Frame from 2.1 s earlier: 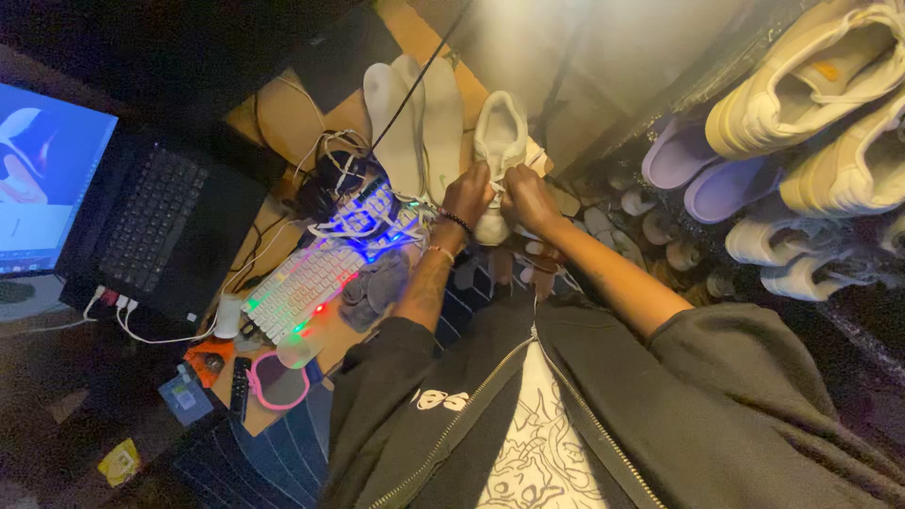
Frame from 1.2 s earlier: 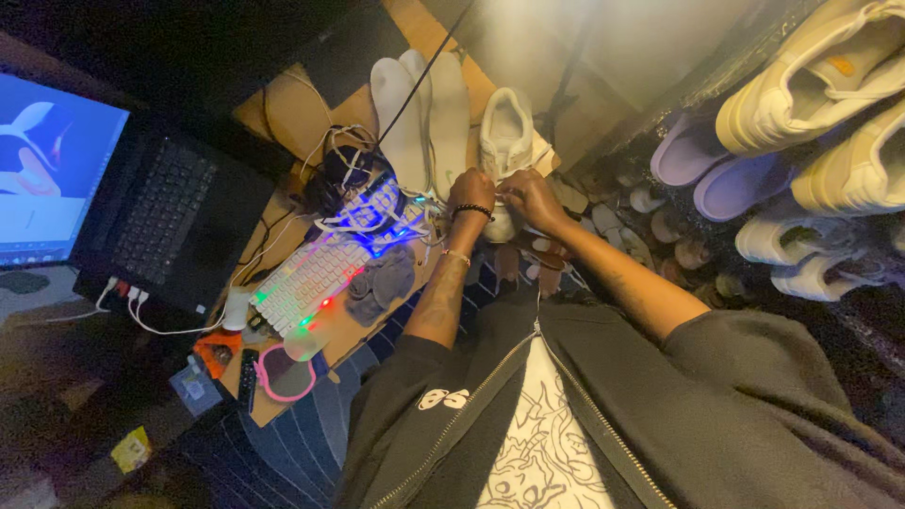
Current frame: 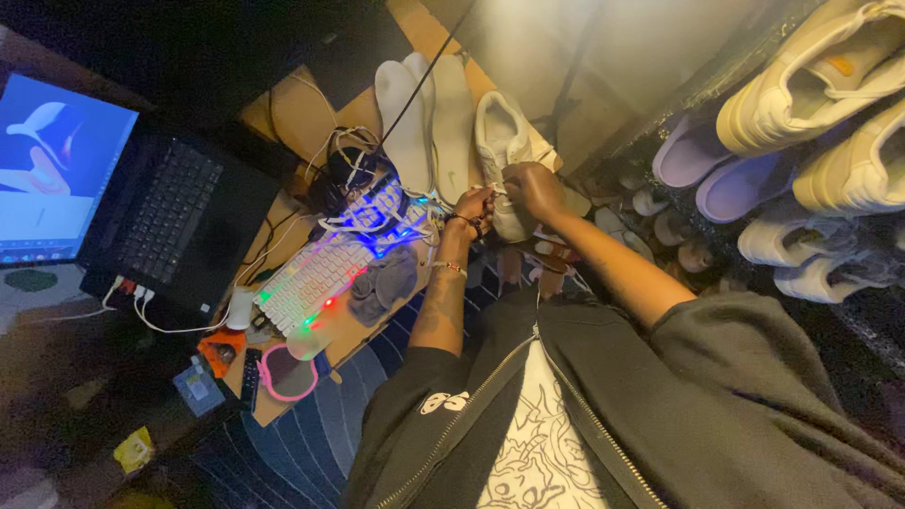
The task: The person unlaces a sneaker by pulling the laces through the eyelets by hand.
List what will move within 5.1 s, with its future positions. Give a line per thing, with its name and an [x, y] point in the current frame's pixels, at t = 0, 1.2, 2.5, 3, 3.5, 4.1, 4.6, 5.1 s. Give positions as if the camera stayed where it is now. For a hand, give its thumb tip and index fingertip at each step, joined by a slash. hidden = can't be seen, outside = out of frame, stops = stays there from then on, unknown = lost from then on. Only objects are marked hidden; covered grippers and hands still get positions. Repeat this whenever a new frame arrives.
white shoelace: [499, 188] [513, 175] [484, 198] [541, 182] [534, 211] [527, 191] [533, 192] [527, 174]
left hand: [494, 182]/[492, 193] [509, 187]/[491, 179] [397, 215]/[404, 192] [424, 223]/[446, 220] [493, 194]/[511, 202] [512, 219]/[531, 247] [497, 191]/[497, 187] [522, 183]/[515, 178]
right hand: [510, 188]/[506, 176] [527, 161]/[533, 157] [526, 186]/[518, 181] [567, 185]/[556, 180] [556, 258]/[547, 255] [545, 222]/[515, 208] [561, 171]/[560, 166] [538, 176]/[539, 171]

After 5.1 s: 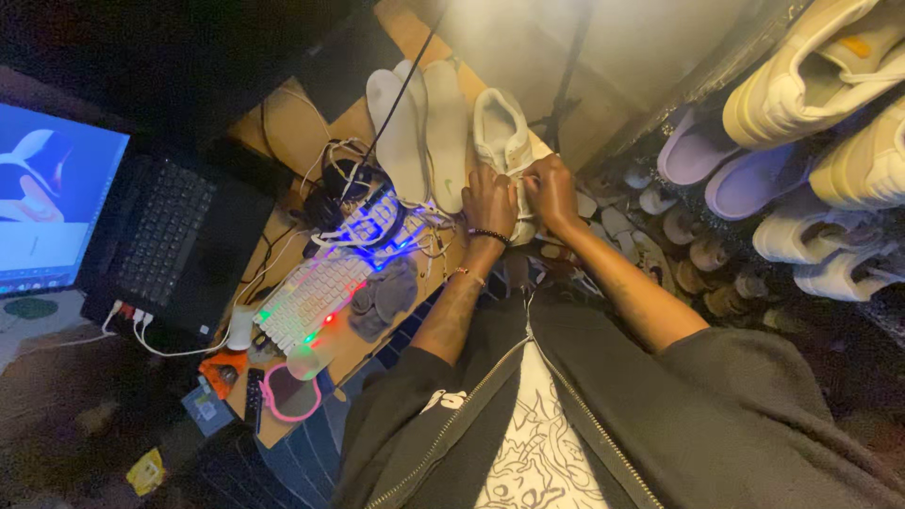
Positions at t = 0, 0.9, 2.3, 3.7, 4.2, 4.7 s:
white shoelace: [518, 178] [521, 175] [507, 174] [498, 190] [513, 184] [510, 187]
left hand: [513, 188]/[505, 183] [511, 174]/[515, 167] [462, 170]/[463, 169] [479, 219]/[485, 204] [507, 181]/[502, 177] [496, 184]/[481, 170]
right hand: [529, 179]/[530, 174] [526, 178]/[531, 174] [534, 174]/[545, 166] [534, 181]/[534, 176] [516, 222]/[532, 179] [517, 222]/[534, 179]

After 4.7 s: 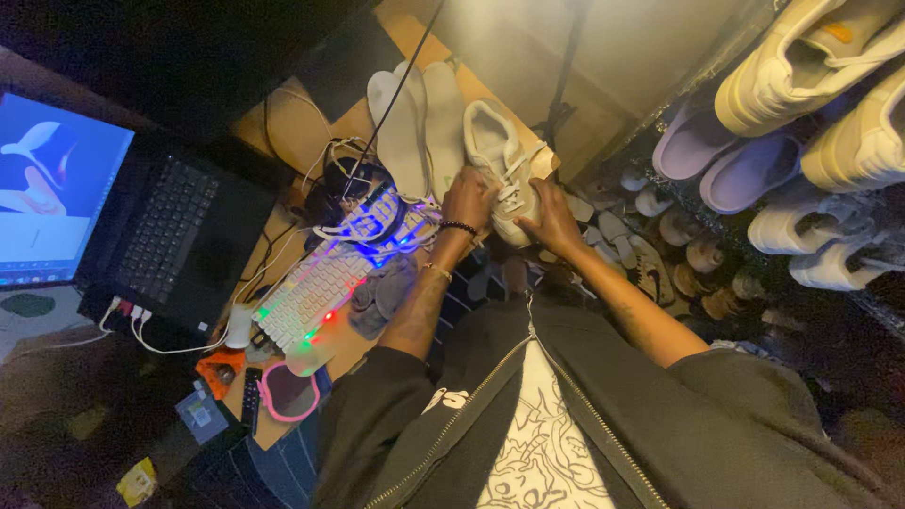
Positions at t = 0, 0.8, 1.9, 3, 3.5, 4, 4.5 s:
white shoelace: [508, 188] [501, 181] [508, 189] [505, 184] [519, 179] [514, 160] [509, 146]
left hand: [494, 185]/[480, 171] [473, 180]/[467, 175] [510, 197]/[498, 190] [502, 201]/[481, 172] [488, 187]/[479, 184] [491, 183]/[479, 149] [470, 167]/[483, 167]
right hand: [515, 222]/[532, 180] [521, 220]/[534, 181] [523, 199]/[527, 192] [532, 182]/[524, 154] [557, 175]/[560, 166] [544, 138]/[542, 123] [585, 127]/[581, 120]

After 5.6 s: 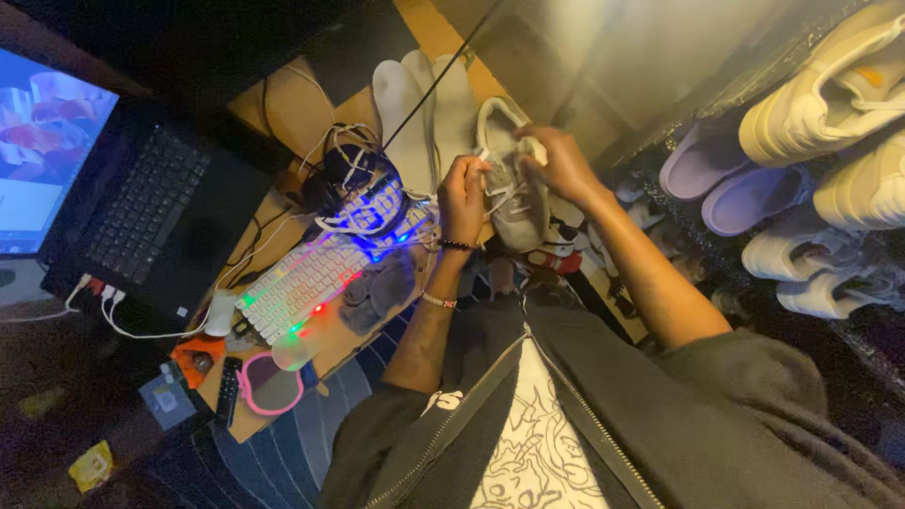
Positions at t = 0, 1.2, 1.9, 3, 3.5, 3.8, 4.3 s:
white shoelace: [501, 177] [493, 187] [487, 193] [497, 197] [503, 193] stops
left hand: [477, 163]/[487, 165] [484, 180]/[481, 186] [451, 192]/[467, 199] [480, 190]/[484, 190] [498, 186]/[497, 181] stops
right hand: [522, 156]/[521, 128] [508, 164]/[501, 151] [514, 164]/[502, 131] [512, 162]/[505, 151] stops

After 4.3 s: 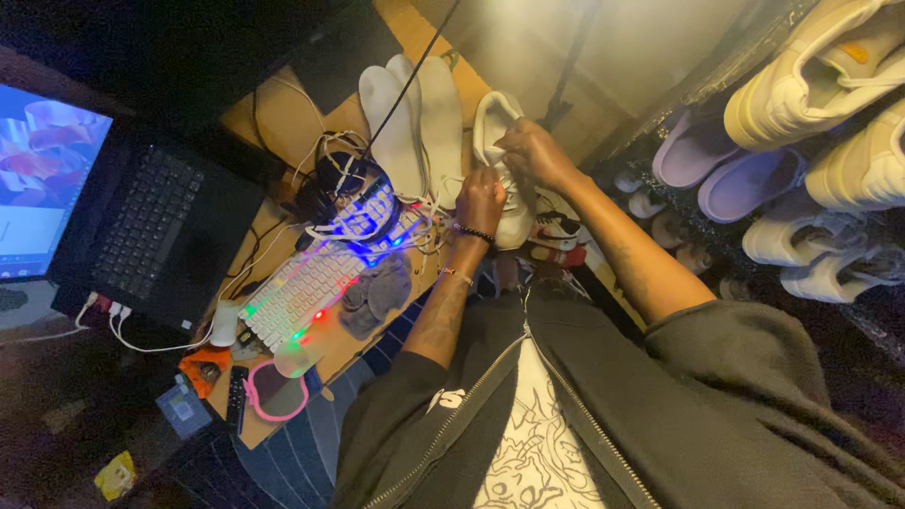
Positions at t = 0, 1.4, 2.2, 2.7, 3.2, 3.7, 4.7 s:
white shoelace: [505, 189] [498, 183] [522, 164] [608, 119] [568, 121] [511, 178] [503, 208]
left hand: [497, 182]/[492, 179] [487, 168]/[478, 158] [500, 162]/[491, 154] [501, 154]/[497, 153] [499, 164]/[493, 140] [502, 199]/[484, 188] [448, 199]/[453, 200]
right hand: [508, 158]/[500, 147] [515, 176]/[519, 157] [578, 123]/[582, 128] outside outside [542, 142]/[541, 120] [557, 206]/[560, 183]

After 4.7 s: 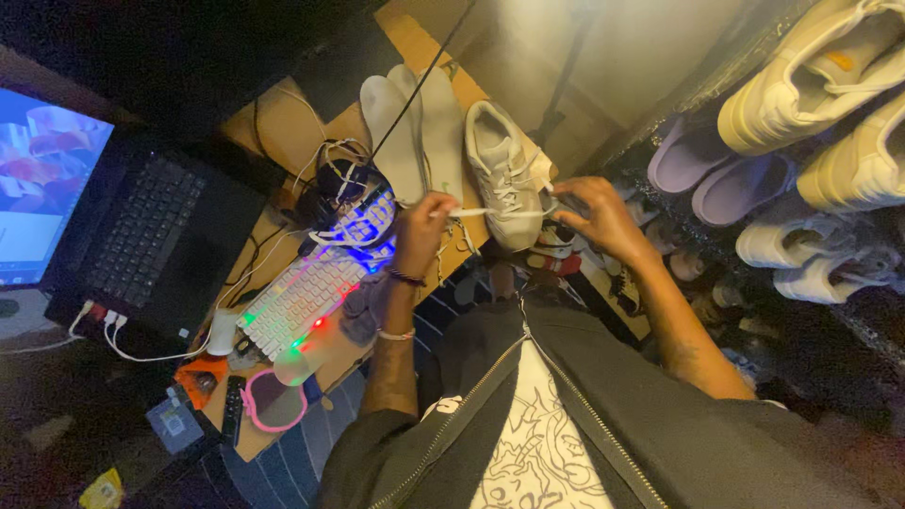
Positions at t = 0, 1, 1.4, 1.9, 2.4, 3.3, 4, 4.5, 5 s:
white shoelace: [502, 211] [519, 207] [517, 184] [509, 188] stops
left hand: [447, 202]/[452, 204] [504, 209]/[498, 196] [505, 171]/[501, 132] [493, 176]/[491, 151] [495, 182]/[494, 154] stops
right hand: [555, 208]/[557, 186] [541, 213]/[536, 210] [538, 184]/[532, 175] [517, 186]/[518, 176] [514, 186]/[511, 178] [522, 180]/[520, 170] [525, 180]/[529, 175] stops

